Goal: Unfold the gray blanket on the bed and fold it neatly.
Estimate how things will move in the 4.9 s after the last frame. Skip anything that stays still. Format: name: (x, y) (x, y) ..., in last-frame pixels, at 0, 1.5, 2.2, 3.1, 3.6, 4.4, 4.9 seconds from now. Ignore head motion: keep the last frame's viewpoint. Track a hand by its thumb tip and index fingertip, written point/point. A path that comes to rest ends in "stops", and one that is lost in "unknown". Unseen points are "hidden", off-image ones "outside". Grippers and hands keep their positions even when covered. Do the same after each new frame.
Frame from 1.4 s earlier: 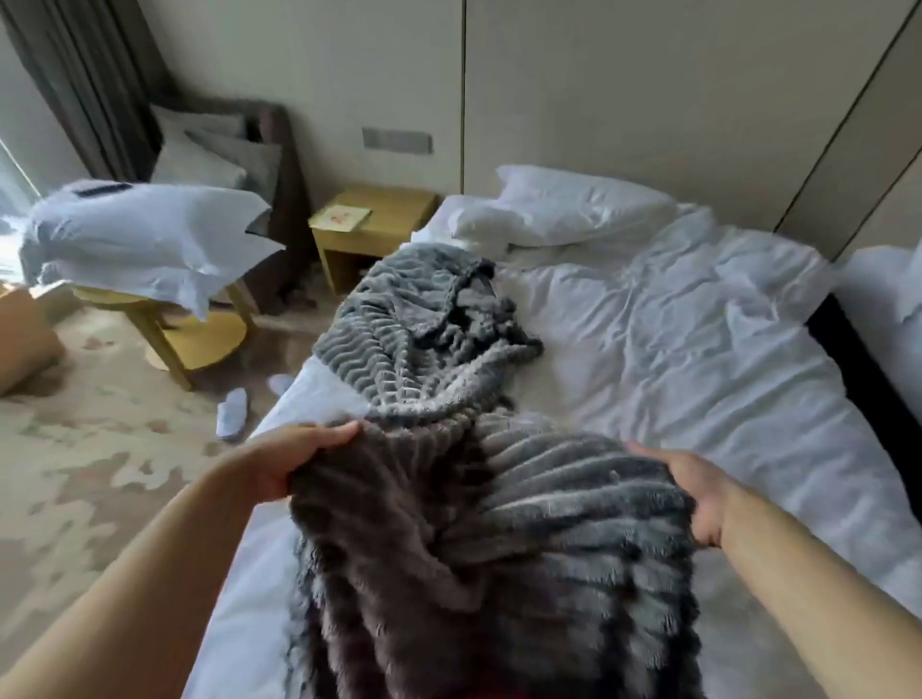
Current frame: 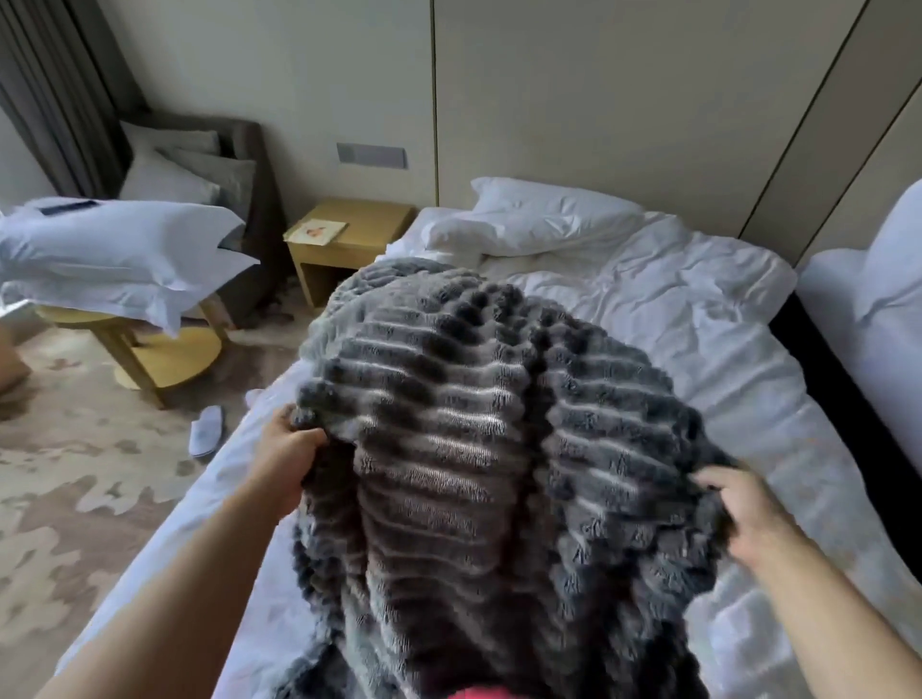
gray ribbed blanket: (497, 468) (466, 489) (430, 464) (382, 463) (378, 488) (410, 504) (404, 451)
left hand: (329, 444)/(333, 409) (473, 518)/(473, 523) (441, 550)/(480, 527) (334, 450)/(345, 463) (291, 430)/(348, 448) (382, 521)/(369, 549) (347, 487)/(348, 483)
right hand: (673, 489)/(658, 463) (525, 543)/(499, 523) (492, 419)/(466, 441) (517, 326)/(507, 322) (415, 433)/(398, 428) (496, 461)/(485, 460) (454, 451)/(446, 453)

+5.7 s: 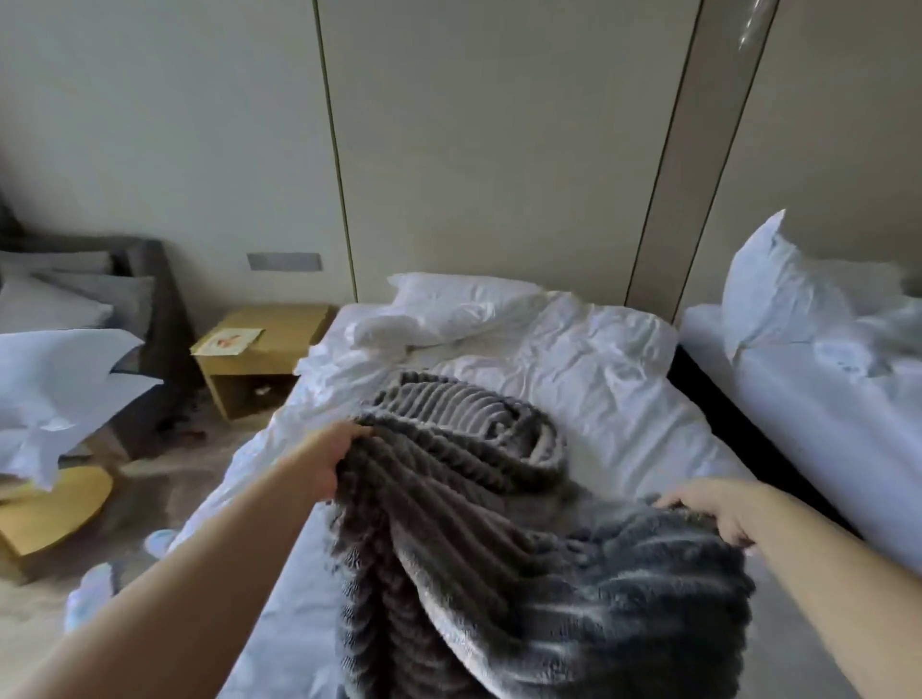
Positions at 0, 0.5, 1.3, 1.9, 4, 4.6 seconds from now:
gray ribbed blanket: (519, 555) (521, 469) (466, 667) (447, 594) outside (469, 696)
left hand: (380, 441)/(389, 451) (343, 386)/(341, 364) outside (378, 636)/(355, 628) outside outside
right hand: (649, 519)/(657, 514) (758, 401)/(752, 402) outside (507, 660)/(493, 648) outside (458, 621)/(452, 616)

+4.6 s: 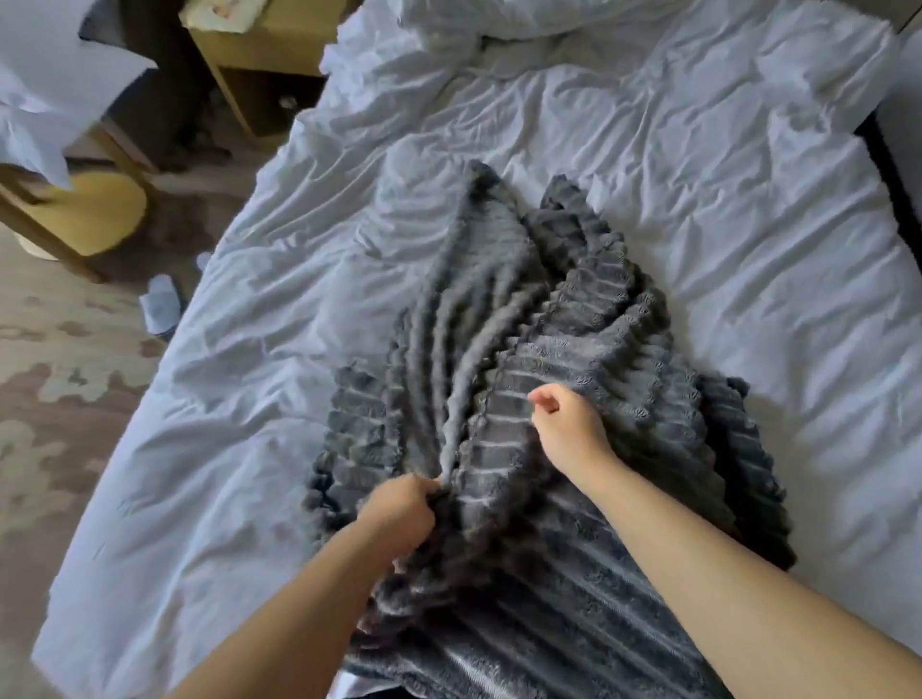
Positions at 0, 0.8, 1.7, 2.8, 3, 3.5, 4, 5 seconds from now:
gray ribbed blanket: (533, 468) (518, 443) (514, 468) (705, 355) (718, 316) (768, 435) (735, 441) hidden
left hand: (410, 510)/(438, 489) (446, 416)/(457, 412) (462, 394)/(460, 371) (805, 150)/(820, 221) (738, 114)/(780, 131) (857, 22)/(861, 143) (797, 151)/(766, 115) unknown
right hand: (535, 405)/(527, 397) (537, 446)/(551, 467) (540, 369)/(549, 374) (759, 183)/(750, 133) (878, 164)/(825, 161) (790, 248)/(759, 111) outside unknown

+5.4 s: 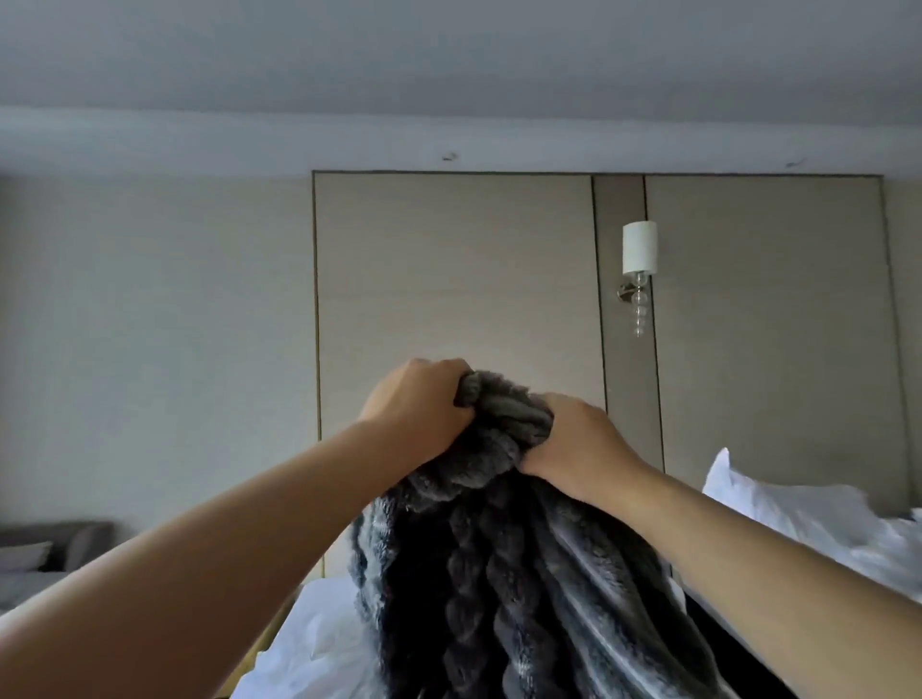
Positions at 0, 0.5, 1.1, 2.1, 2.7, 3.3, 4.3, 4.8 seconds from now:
gray ribbed blanket: (511, 569) (404, 594) (480, 689) outside outside outside outside outside
left hand: (463, 398)/(464, 391) (324, 395)/(331, 379) (244, 466)/(248, 457) outside outside outside outside unknown
right hand: (511, 454)/(518, 437) (607, 691)/(618, 687) (703, 544)/(705, 541) outside outside outside outside outside

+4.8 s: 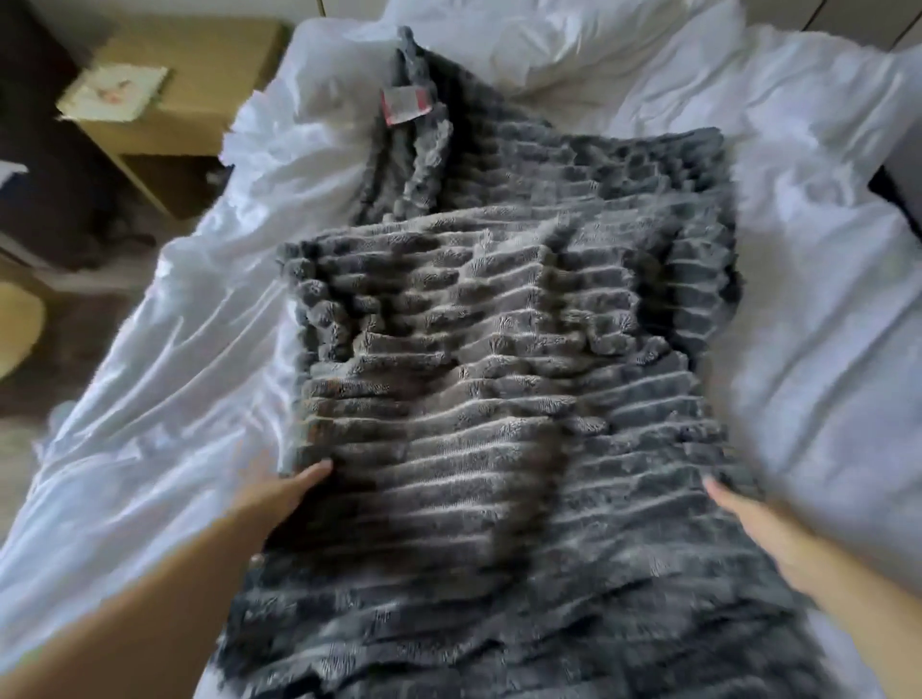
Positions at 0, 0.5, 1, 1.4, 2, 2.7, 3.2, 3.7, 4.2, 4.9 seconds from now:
gray ribbed blanket: (511, 396) (538, 465) (531, 541) (543, 448) (533, 410) (550, 561) outside hidden hidden hidden
right hand: (694, 475)/(734, 484) (804, 386)/(780, 399) outside outside/(886, 569) (780, 594)/(748, 605) outside outside unknown

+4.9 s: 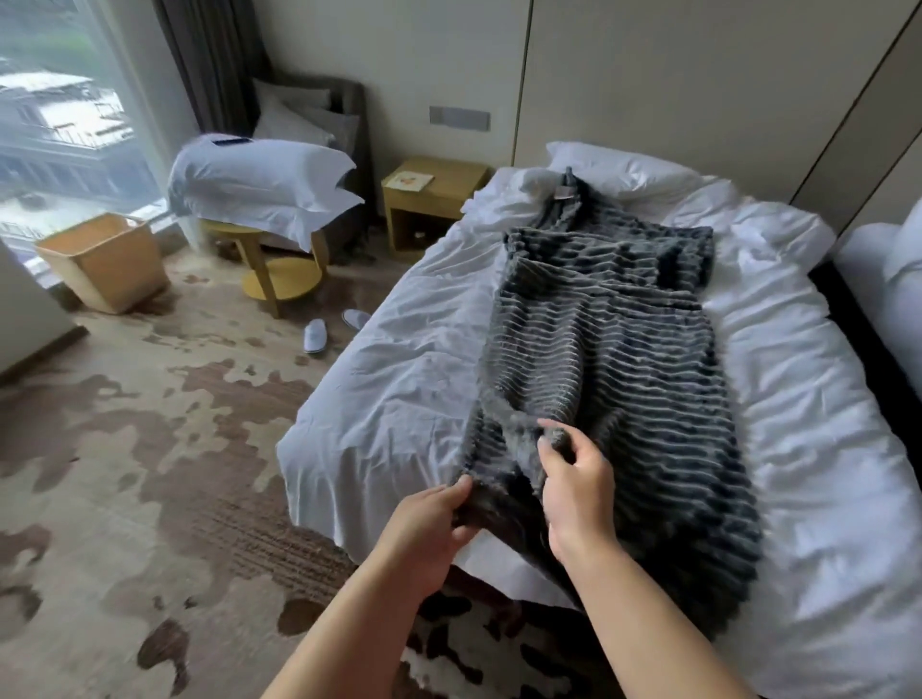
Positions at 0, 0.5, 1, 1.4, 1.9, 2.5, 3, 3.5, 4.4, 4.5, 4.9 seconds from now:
gray ribbed blanket: (605, 382) (609, 382) (617, 372) (603, 455) (610, 444) (617, 477) (613, 545) (619, 448) (602, 380) (601, 378) (600, 362)
left hand: (472, 480)/(489, 488) (485, 456)/(499, 473) (525, 536)/(533, 529) (524, 560)/(529, 558) (508, 592)/(519, 583) (320, 602)/(320, 586) (309, 666)/(304, 647) (402, 482)/(414, 473) (521, 405)/(523, 401) (509, 392)/(511, 392) (516, 380)/(492, 374)
right hand: (543, 437)/(532, 422) (511, 508)/(482, 461) (687, 658)/(676, 644) (692, 665)/(707, 656) (706, 664)/(729, 690) outside outside outside (689, 453)/(685, 452) (698, 435)/(701, 434) (691, 422)/(705, 422)

